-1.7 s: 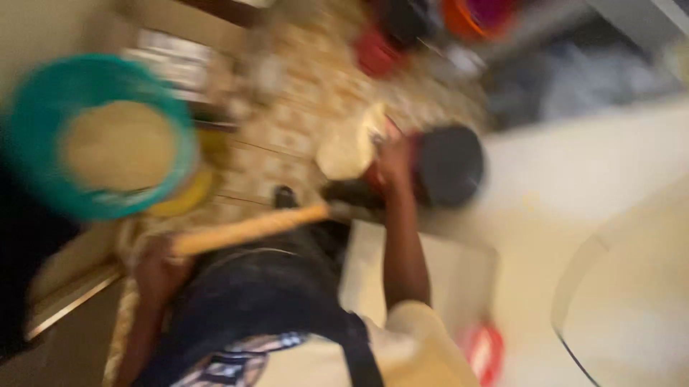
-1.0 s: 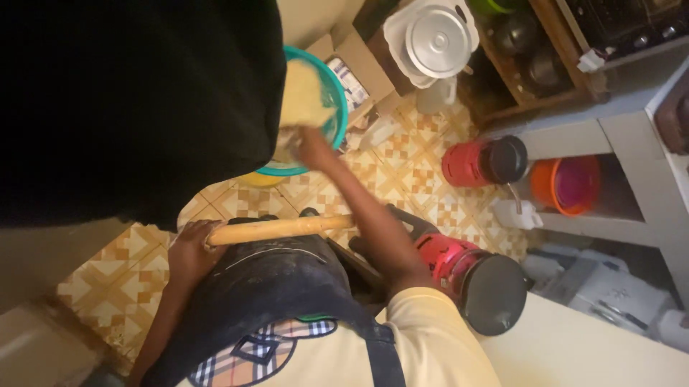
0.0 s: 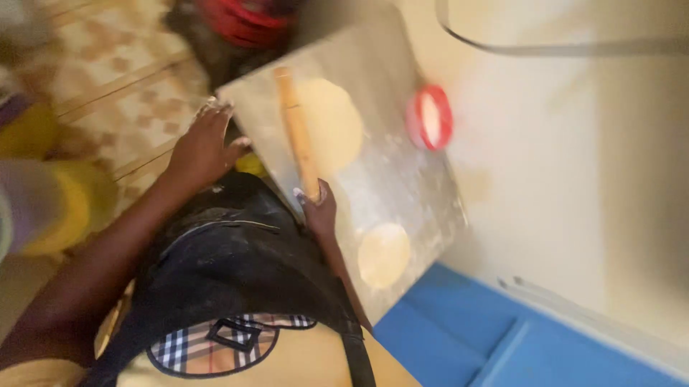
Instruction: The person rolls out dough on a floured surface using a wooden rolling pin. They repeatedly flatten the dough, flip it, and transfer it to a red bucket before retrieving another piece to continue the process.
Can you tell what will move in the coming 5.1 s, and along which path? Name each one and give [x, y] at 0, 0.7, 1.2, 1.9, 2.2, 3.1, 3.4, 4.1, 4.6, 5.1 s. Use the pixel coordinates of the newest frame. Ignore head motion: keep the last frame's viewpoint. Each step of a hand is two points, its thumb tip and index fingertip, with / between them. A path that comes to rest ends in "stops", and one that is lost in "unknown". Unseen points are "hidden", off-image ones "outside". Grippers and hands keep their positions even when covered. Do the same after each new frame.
wooden rolling pin: [299, 140] [345, 172] [289, 149] [297, 148] [305, 125] outside outside [328, 132] [341, 129] [344, 122]
large flat dough round: [326, 127] [327, 124] [324, 124] [339, 125] [343, 96] outside outside outside outside outside
left hand: [246, 142]/[231, 99] [347, 101]/[355, 87] [345, 99]/[349, 93] [319, 121]/[332, 141] [322, 86]/[334, 78] outside outside outside outside outside
right hand: [297, 194]/[314, 181] [336, 164]/[341, 174] [288, 108]/[293, 122] [302, 80]/[294, 95] [283, 69]/[293, 75] outside outside [289, 108]/[323, 112] [318, 53]/[354, 61] outside

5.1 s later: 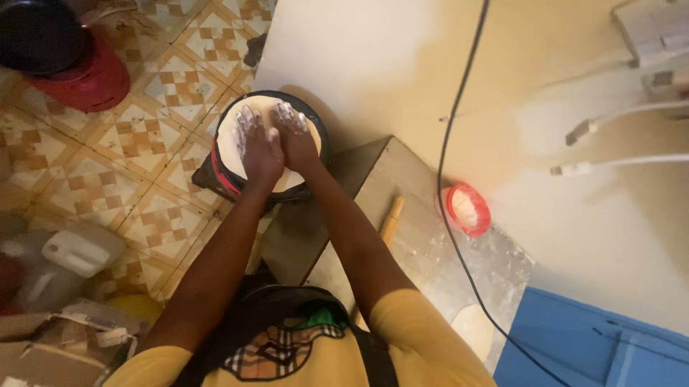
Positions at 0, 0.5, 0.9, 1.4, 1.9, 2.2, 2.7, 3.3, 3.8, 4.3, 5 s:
wooden rolling pin: [388, 239] [388, 239] [388, 239] [388, 239] [388, 239] [388, 239] [377, 260] [465, 356] [472, 348] [459, 348] [466, 352]
smaller flat dough round: [474, 331] [474, 331] [474, 331] [474, 331] [474, 331] [474, 331] [474, 331] [474, 331] [467, 330] [479, 349] [473, 340]
left hand: [273, 131]/[258, 114] [274, 126]/[262, 108] [274, 129]/[254, 114] [267, 136]/[249, 122] [97, 272]/[68, 249] [184, 251]/[182, 234] [348, 291]/[352, 275] [470, 370]/[471, 343] [483, 332]/[487, 315] [502, 358]/[502, 349] [478, 330]/[467, 327]
right hand: [273, 133]/[274, 107] [271, 144]/[279, 114] [275, 145]/[280, 115] [268, 162]/[270, 135] [267, 175]/[271, 143] [336, 232]/[360, 211] [380, 323]/[403, 309] outside [478, 386]/outside [471, 375]/outside outside

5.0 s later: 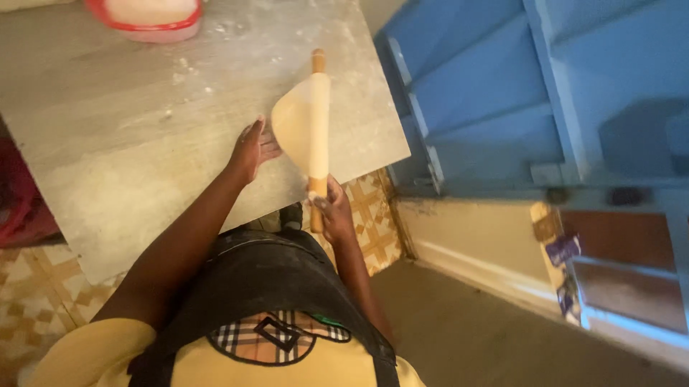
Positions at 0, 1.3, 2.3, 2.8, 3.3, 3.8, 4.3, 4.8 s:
wooden rolling pin: [319, 140] [312, 136] [302, 154] [300, 111] [289, 147] [284, 159] [324, 126] [313, 145]
smaller flat dough round: [303, 125] [282, 145] [289, 142] stops
left hand: [257, 117]/[267, 121] [338, 164]/[312, 140] [276, 174]/[268, 145] [265, 97]/[252, 66] [259, 150]/[250, 118] [249, 169]/[242, 137] [286, 103]/[286, 82] [276, 114]/[273, 99]
right hand: [309, 197]/[319, 171] [343, 192]/[347, 171] [363, 180]/[359, 161] [344, 102]/[352, 83] [335, 162]/[346, 137] [330, 175]/[338, 152] [371, 146]/[382, 129] [361, 165]/[375, 146]

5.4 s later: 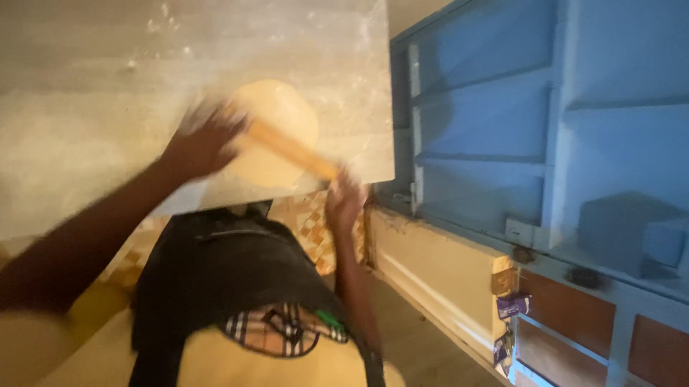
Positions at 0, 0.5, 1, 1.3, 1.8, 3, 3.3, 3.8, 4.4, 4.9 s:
wooden rolling pin: [284, 146] [278, 158] [270, 161] [246, 174] [264, 190] [280, 173] [274, 145] [300, 153] [250, 96] [251, 113]
left hand: [245, 146]/[249, 117] [250, 143]/[257, 114] [267, 138]/[264, 116] [212, 157]/[224, 132] [215, 208]/[208, 180] [272, 211]/[243, 203] [261, 186]/[241, 170] [288, 194]/[270, 180] [200, 112]/[161, 94] [211, 134]/[175, 119]
right hand: [333, 181]/[346, 168] [314, 192]/[326, 174] [288, 205]/[307, 190] [276, 219]/[295, 202] [317, 190]/[318, 169] [318, 141]/[304, 117] [322, 108]/[307, 87] [343, 124]/[328, 105] [278, 41]/[264, 11] [283, 64]/[269, 38]

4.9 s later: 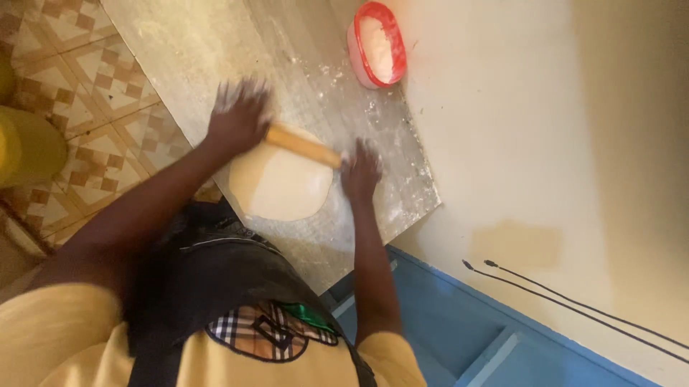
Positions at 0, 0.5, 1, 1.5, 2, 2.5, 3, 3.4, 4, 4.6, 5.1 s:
wooden rolling pin: [299, 145] [311, 129] [302, 156] [293, 196] [286, 209] [243, 208] outside outside outside outside outside
left hand: [269, 117]/[269, 85] [285, 98]/[287, 74] [271, 137]/[267, 115] [249, 208]/[253, 182] [256, 207]/[259, 175] [215, 219]/[225, 195] outside outside outside outside outside
right hand: [346, 157]/[359, 139] [337, 156]/[349, 134] [343, 174]/[353, 155] [332, 221]/[351, 200] [328, 223]/[337, 202] [293, 229]/[294, 212] [142, 63]/[149, 11] outside outside outside outside

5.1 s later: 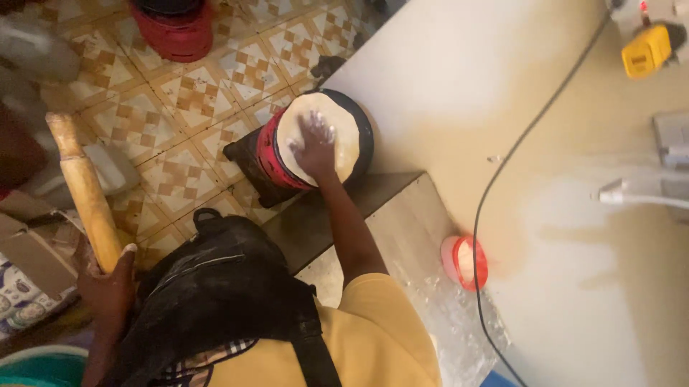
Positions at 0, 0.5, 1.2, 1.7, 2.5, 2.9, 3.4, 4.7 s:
wooden rolling pin: [91, 210] [65, 227] [45, 252] [41, 291] outside outside [223, 378] outside
large flat dough round: [318, 138] [335, 134] [321, 140] [324, 135] [324, 155] stops
left hand: [131, 248]/[121, 255] [117, 259]/[111, 265] [101, 279]/[102, 289] [99, 315]/[98, 328] outside outside outside outside
right hand: [296, 140]/[306, 114] [308, 133]/[320, 110] [301, 125]/[319, 107] [300, 120]/[320, 102] [284, 376]/[285, 357] outside outside outside/[358, 377]

